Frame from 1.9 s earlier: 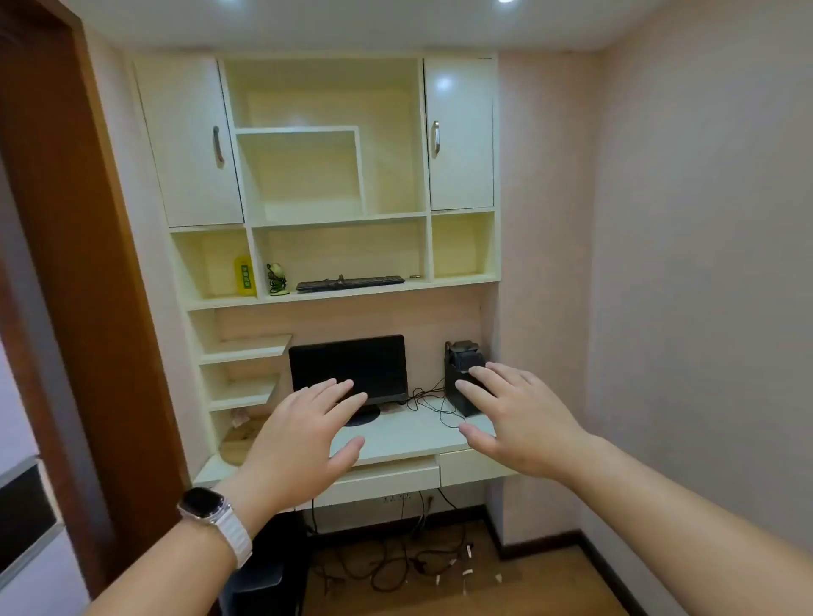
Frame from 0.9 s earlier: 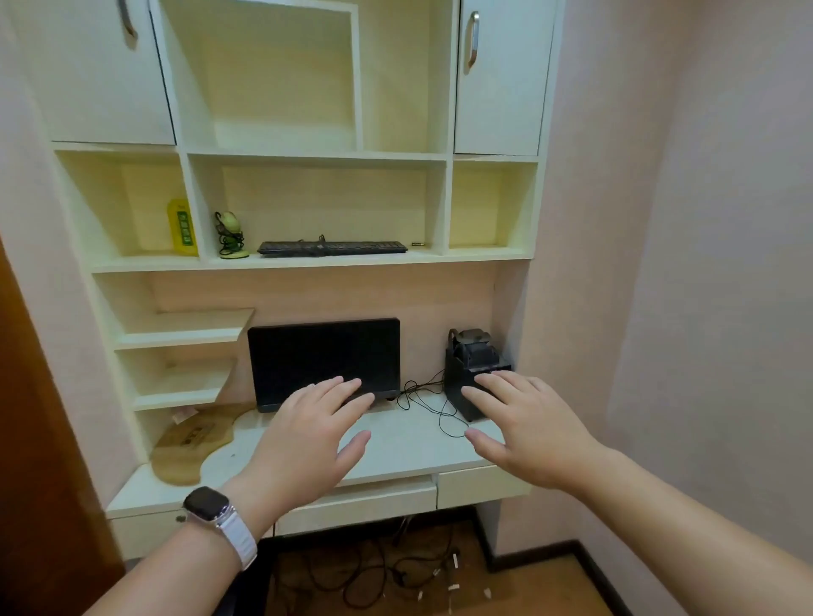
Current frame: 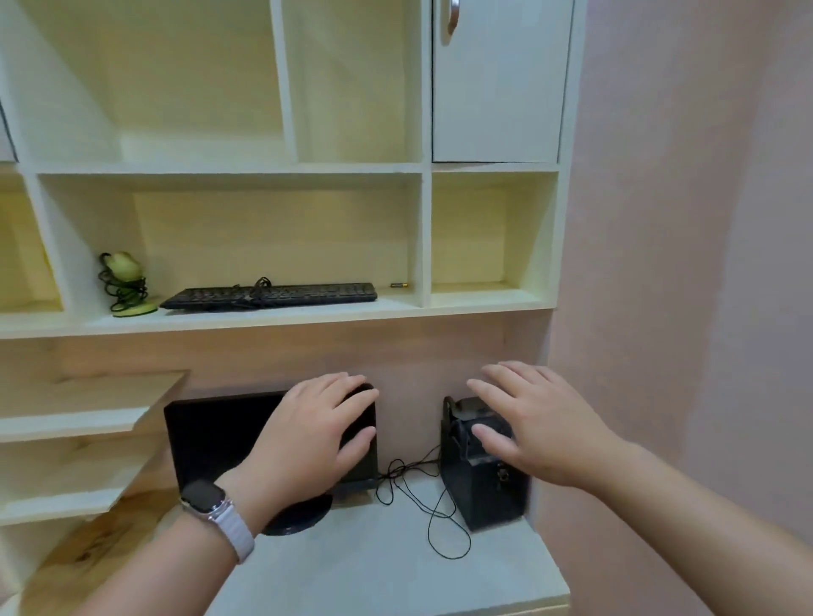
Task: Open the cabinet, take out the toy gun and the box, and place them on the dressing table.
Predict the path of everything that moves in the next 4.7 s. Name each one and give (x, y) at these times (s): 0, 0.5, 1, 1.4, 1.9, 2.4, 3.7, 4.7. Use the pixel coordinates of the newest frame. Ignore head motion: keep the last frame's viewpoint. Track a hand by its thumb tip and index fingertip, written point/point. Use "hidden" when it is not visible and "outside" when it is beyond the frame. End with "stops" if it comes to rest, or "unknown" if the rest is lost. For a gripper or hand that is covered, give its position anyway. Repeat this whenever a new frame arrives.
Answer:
cream cabinet door with metal handle: (502, 74) (502, 74) (502, 74) (502, 74) (493, 34) (507, 12) outside (623, 45)
left hand: (368, 432)/(370, 398) (401, 321)/(399, 295) (412, 211)/(416, 190) (427, 208)/(428, 180) (428, 207)/(429, 177) (426, 211)/(427, 180) (447, 199)/(435, 177) (471, 144)/(464, 144)
right hand: (479, 427)/(480, 389) (479, 306)/(477, 282) (434, 188)/(434, 161) (437, 157)/(426, 125) (442, 158)/(434, 134) (462, 151)/(465, 129) (608, 148)/(633, 129) (472, 142)/(474, 138)

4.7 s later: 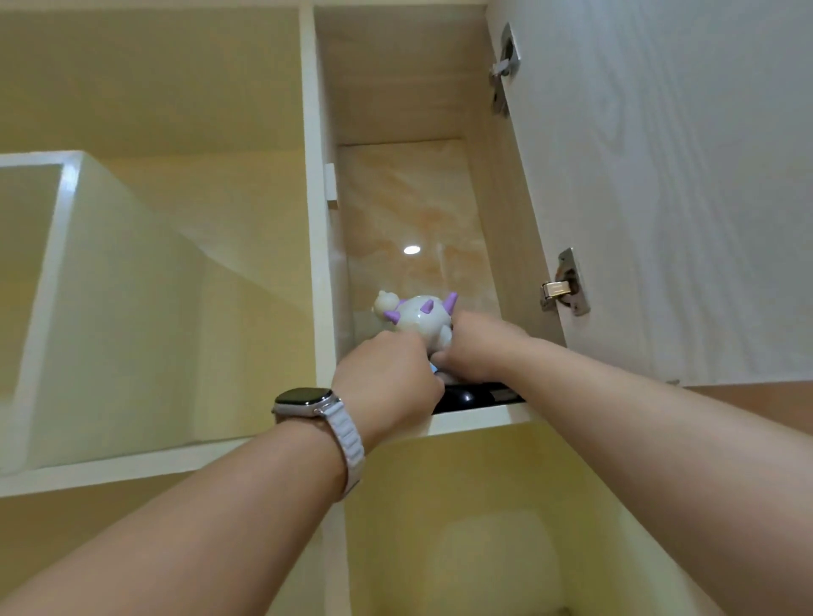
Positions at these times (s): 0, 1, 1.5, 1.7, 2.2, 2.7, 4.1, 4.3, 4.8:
white and purple toy gun: (422, 320) (548, 224) outside hidden hidden hidden hidden hidden hidden
light blue box: (432, 368) (426, 379) (425, 546) outside hidden hidden hidden hidden hidden
left hand: (430, 368)/(418, 370) (410, 432)/(392, 384) (418, 601)/(360, 600) outside unknown
right hand: (438, 359)/(441, 352) (522, 307)/(539, 303) outside outside unknown

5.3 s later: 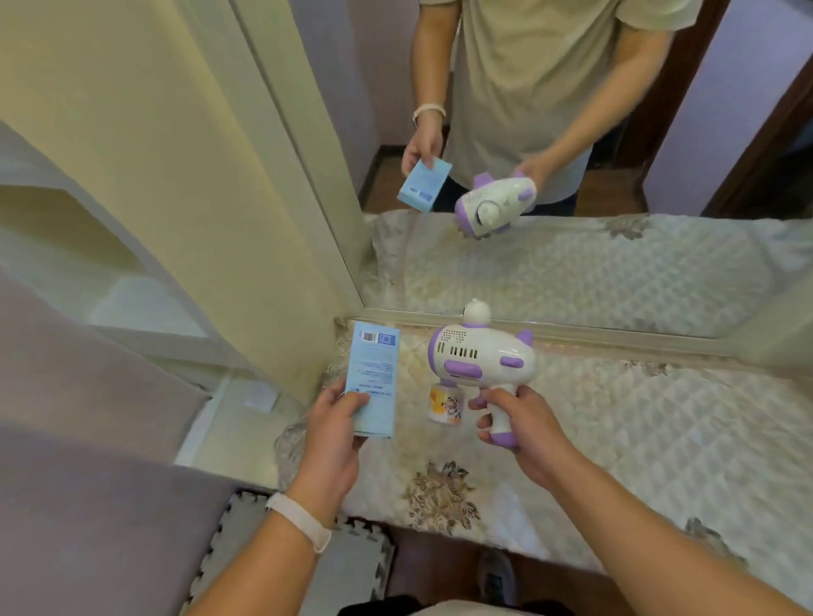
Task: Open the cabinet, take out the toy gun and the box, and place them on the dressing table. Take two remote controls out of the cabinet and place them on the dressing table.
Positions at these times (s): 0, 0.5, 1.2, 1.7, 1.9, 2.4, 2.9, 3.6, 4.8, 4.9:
white and purple toy gun: (480, 358) (443, 348) (432, 355) (431, 355) (431, 355) (431, 355) (431, 355) hidden hidden hidden
light blue box: (371, 378) (364, 365) (374, 358) (372, 360) (372, 360) (372, 360) (372, 360) hidden hidden hidden
left hand: (366, 398)/(363, 378) (360, 376)/(357, 363) (368, 368)/(365, 359) (355, 384)/(351, 367) (360, 416)/(349, 396) (313, 555)/(289, 525) outside unknown
right hand: (481, 394)/(479, 390) (443, 375)/(439, 371) (430, 369)/(430, 372) (450, 373)/(452, 369) (447, 387)/(449, 371) (372, 496)/(369, 464) outside unknown

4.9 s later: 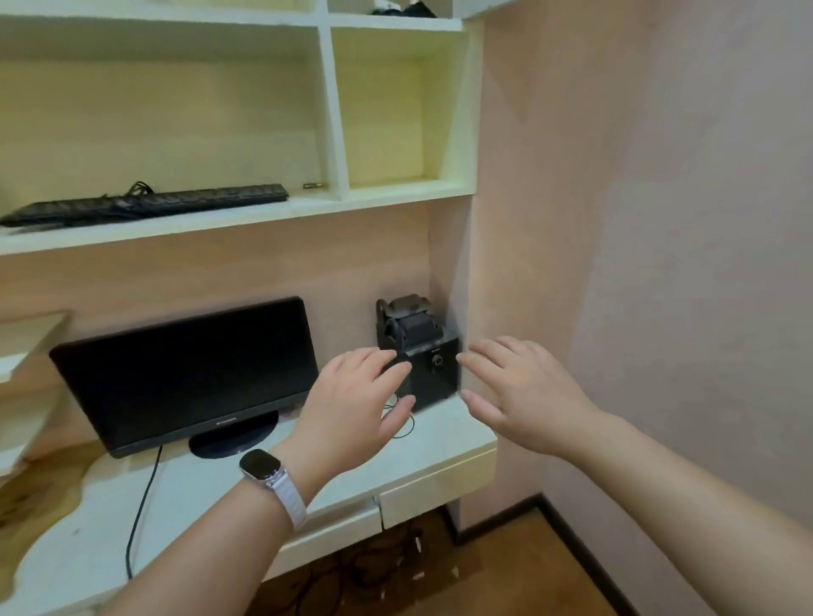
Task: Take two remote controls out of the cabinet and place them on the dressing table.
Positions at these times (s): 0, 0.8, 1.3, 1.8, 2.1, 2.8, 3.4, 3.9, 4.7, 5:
white and orange remote control: (385, 4) (385, 4) (385, 4) (374, 0) outside outside (375, 32) (394, 128) (427, 279) (470, 337)
long black remote control: (387, 13) (387, 13) (387, 13) (387, 13) (386, 11) outside (428, 12) (439, 89) (486, 273) (551, 353)
left hand: (409, 399)/(403, 371) (379, 158)/(378, 143) outside (380, 15)/(403, 7) (383, 10)/(390, 8) outside (378, 51)/(370, 40) (392, 135)/(381, 122) (426, 287)/(428, 274) (467, 350)/(473, 331)
right hand: (467, 391)/(467, 363) (419, 157)/(427, 146) (412, 3)/outside (393, 3)/(379, 14) (393, 2)/(394, 16) (407, 10)/outside (443, 47)/(445, 31) (446, 121)/(442, 121) (482, 297)/(476, 289) (541, 389)/(531, 375)

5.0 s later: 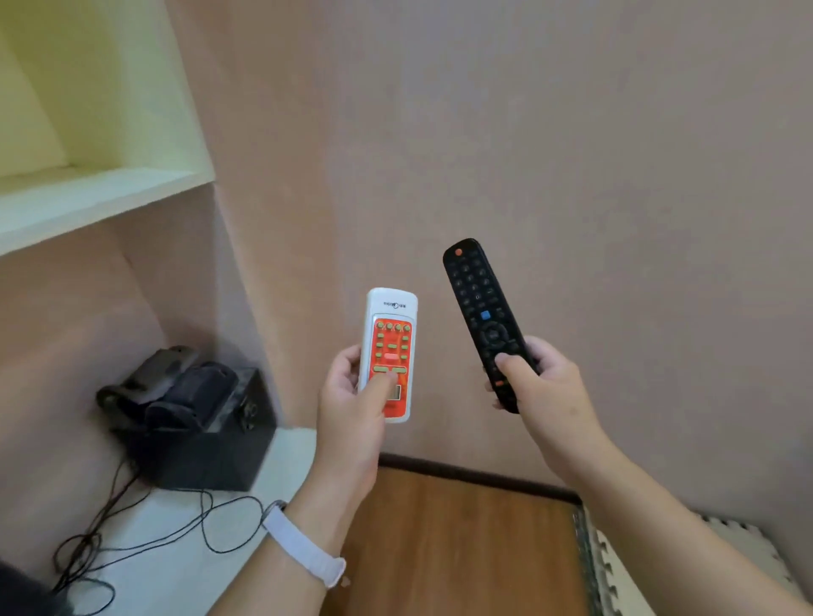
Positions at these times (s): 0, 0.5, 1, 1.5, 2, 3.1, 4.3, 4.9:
white and orange remote control: (389, 354) outside outside outside outside hidden outside outside
long black remote control: (486, 323) outside hidden hidden hidden hidden hidden hidden
left hand: (391, 371)/(383, 346) outside outside outside outside unknown
right hand: (502, 359)/(488, 353) outside unknown

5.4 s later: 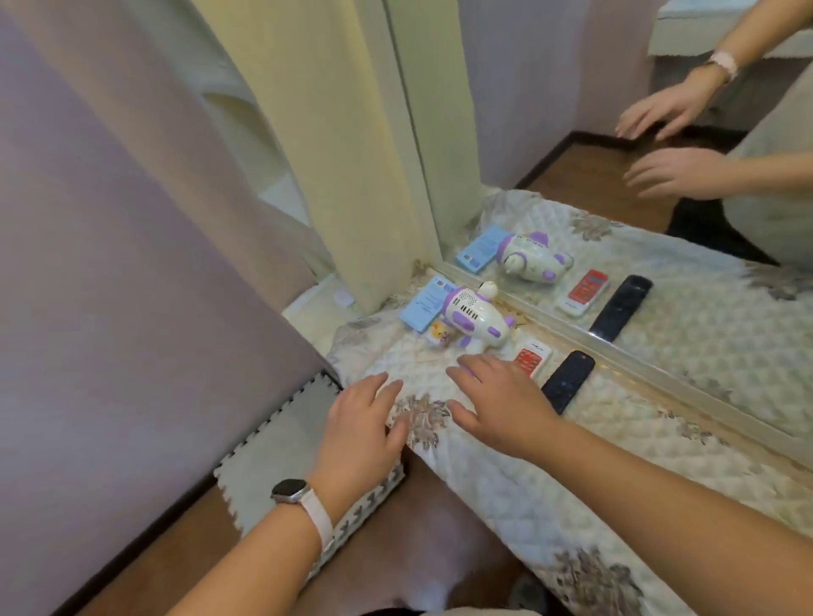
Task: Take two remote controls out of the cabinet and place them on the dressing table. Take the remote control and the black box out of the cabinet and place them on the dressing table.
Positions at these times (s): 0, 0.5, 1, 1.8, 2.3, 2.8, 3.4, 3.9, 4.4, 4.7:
left hand: (405, 415)/(398, 385) (181, 612)/(175, 567) outside outside outside unknown
right hand: (453, 406)/(460, 384) (232, 576)/(239, 521) outside outside outside outside unknown

